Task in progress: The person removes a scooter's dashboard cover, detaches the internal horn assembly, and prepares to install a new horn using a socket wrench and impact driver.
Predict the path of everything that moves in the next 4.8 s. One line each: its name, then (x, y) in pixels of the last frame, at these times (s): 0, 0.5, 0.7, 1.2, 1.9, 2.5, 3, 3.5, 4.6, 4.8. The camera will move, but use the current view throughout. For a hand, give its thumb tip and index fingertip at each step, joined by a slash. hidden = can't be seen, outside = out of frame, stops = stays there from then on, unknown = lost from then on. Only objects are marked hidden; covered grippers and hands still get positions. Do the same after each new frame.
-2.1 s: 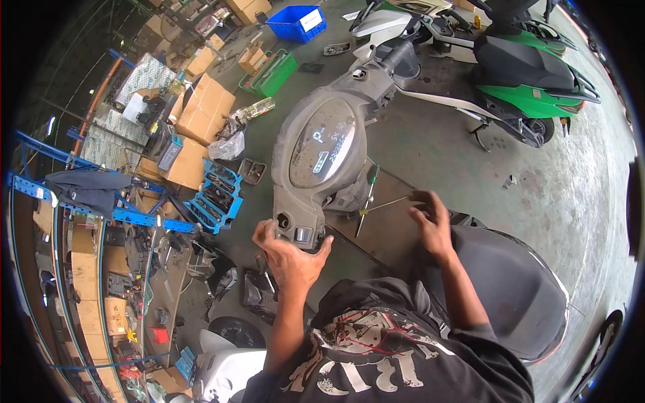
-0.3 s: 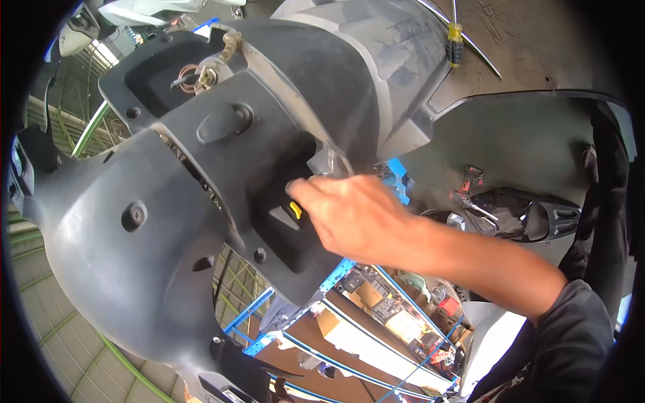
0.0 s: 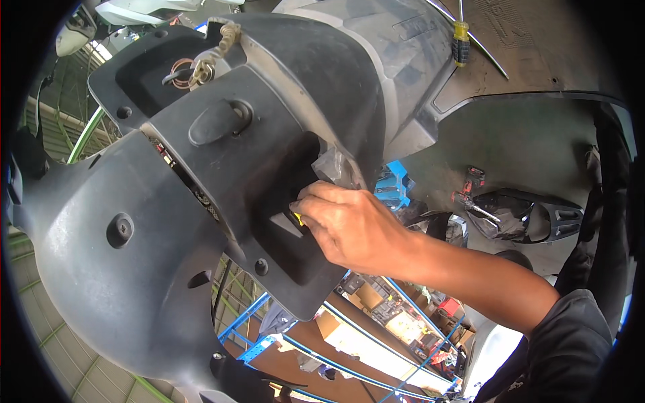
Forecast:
grey scooter handlebar with dashboard: (106, 272) (107, 270) (106, 276) (100, 277) (96, 282) (97, 285) (95, 287) (95, 288) (129, 270) (130, 273)
yellow USB port cap: (298, 217) (308, 219) (306, 225) stops
small white USB light: hidden hidden hidden (323, 206) (312, 213) (307, 215) (310, 207) (306, 209) stops
left hand: outside/(270, 386) outside/(277, 390) outside/(283, 392) outside/(293, 398) outside outside outside outside outside outside
right hand: (314, 217)/(306, 212) (332, 221)/(323, 208) (333, 231)/(326, 210) (332, 218)/(311, 201) (323, 216)/(308, 204) (327, 217)/(312, 211) (316, 213)/(314, 200) (311, 215)/(312, 205) (315, 212)/(324, 207) (312, 212)/(321, 208)

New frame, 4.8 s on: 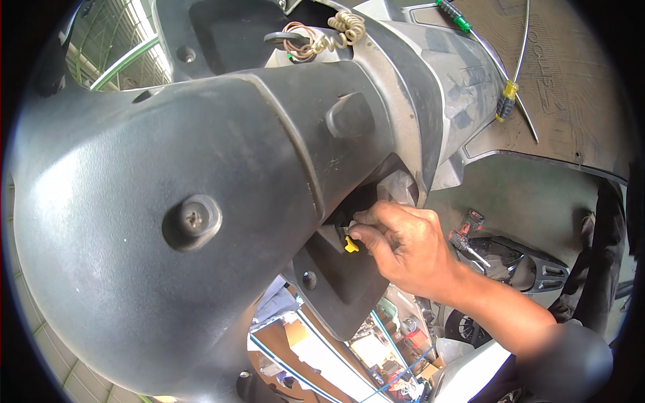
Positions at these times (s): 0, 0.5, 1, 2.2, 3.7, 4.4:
grey scooter handlebar with dashboard: (116, 242) (112, 242) hidden hidden (101, 248) (162, 205)
right hand: (360, 229)/(370, 227) (373, 238)/(369, 223) (371, 240)/(364, 230) (370, 237)/(357, 218) (365, 241)/(358, 233) (378, 111)/(373, 65)

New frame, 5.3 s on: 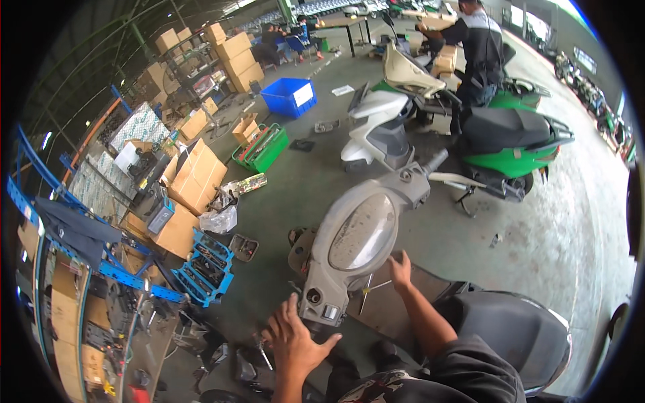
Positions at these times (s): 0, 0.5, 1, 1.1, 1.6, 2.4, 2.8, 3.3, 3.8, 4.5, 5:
left hand: (328, 338)/(284, 299) (318, 332)/(270, 303) (300, 398)/(291, 399) (305, 402)/outside (259, 345)/(260, 346) (242, 265)/(240, 270) (236, 272)/(235, 276) (232, 264)/(230, 271) (252, 257)/(248, 261) (231, 268)/(234, 284) (222, 231)/(234, 243)
right hand: (377, 262)/(382, 258) (368, 304)/(371, 299) (365, 313)/(376, 293) (358, 315)/(372, 298) (347, 302)/(378, 283) (290, 296)/(312, 283) (289, 287)/(306, 278) (290, 296)/(297, 306) outside (293, 247)/(298, 251) (301, 214)/(304, 217)

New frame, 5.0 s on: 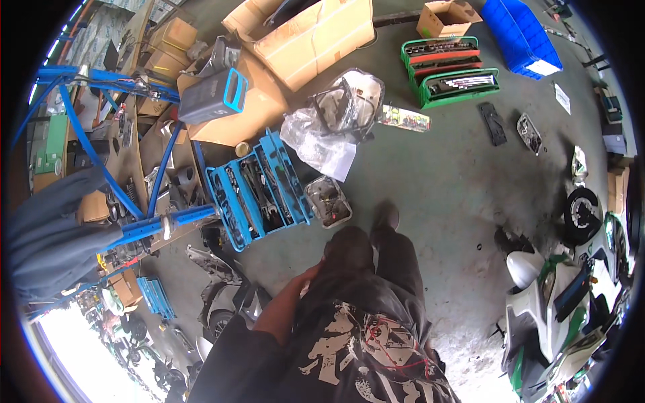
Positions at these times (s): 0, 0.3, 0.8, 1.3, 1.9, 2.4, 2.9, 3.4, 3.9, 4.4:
white paper sheet: (340, 161) (340, 161) (340, 161) (340, 161) (340, 161) (340, 161) (333, 162) (321, 118) (329, 113) (339, 105)
small green and red carton: hidden hidden hidden hidden hidden (332, 162) (319, 165) (366, 172) (390, 179) (387, 177)
left hand: (325, 255)/(331, 267) (338, 190)/(332, 201) (349, 177)/(345, 174) (329, 158)/(321, 155) (338, 149)/(327, 152) (327, 159)/(317, 164) (321, 169)/(310, 158) (367, 177)/(360, 164) (390, 182)/(385, 172) (387, 181)/(381, 170)
right hand: (424, 326)/(423, 323) (488, 254)/(486, 253) (445, 183)/(448, 190) (442, 200)/(446, 203) (442, 206)/(445, 210) (362, 172)/(371, 172) (356, 166)/(356, 167) (344, 131)/(347, 124) (351, 122)/(345, 120) (346, 104)/(343, 96)

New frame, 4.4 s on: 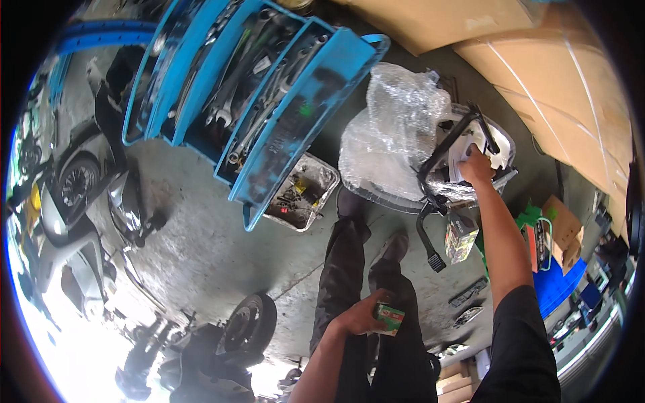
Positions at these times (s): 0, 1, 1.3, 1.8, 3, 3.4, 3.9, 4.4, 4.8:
white paper sheet: (461, 158) (292, 79) (271, 92) stops
small green and red carton: (388, 319) (391, 303) (370, 287) outside outside outside outside outside outside
left hand: (384, 326)/(392, 294) (399, 309)/(395, 279) (373, 297)/(355, 276) outside outside outside outside outside outside
right hand: (462, 164)/(472, 150) (298, 66)/(305, 59) (289, 162)/(297, 129) outside outside outside outside outside outside

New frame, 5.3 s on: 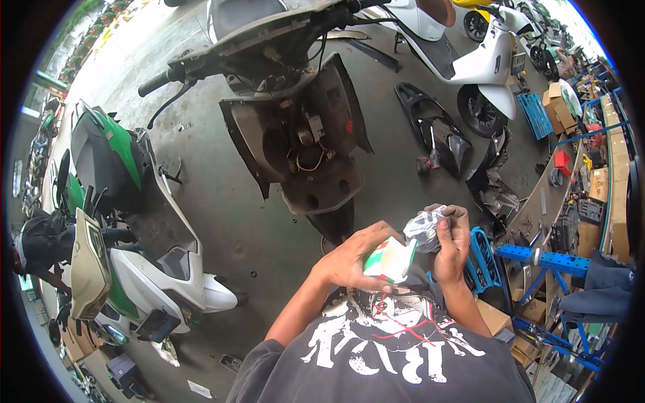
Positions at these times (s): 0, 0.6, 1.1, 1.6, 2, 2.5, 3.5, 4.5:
small green and red carton: (390, 259) (355, 275) (391, 267) (427, 222) (417, 227) (423, 200) (423, 200) (440, 207)
small clear plastic bag: (425, 228) (428, 229) (416, 208) stops
round black horn: (425, 234) (419, 256) (460, 250) (495, 241) (489, 259) (468, 255) hidden hidden
left hand: (388, 294)/(399, 245) (395, 316)/(397, 271) (449, 294)/(444, 265) (466, 232)/(461, 209) (439, 214)/(430, 204) (433, 165)/(419, 149) (425, 162)/(428, 145) (414, 201)/(418, 200)
right hand: (441, 219)/(440, 213) (482, 218)/(481, 213) (472, 244)/(456, 233) (500, 235)/(494, 233) (489, 251)/(485, 252) (469, 252)/(466, 254) (424, 209)/(430, 207) (433, 212)/(448, 206)

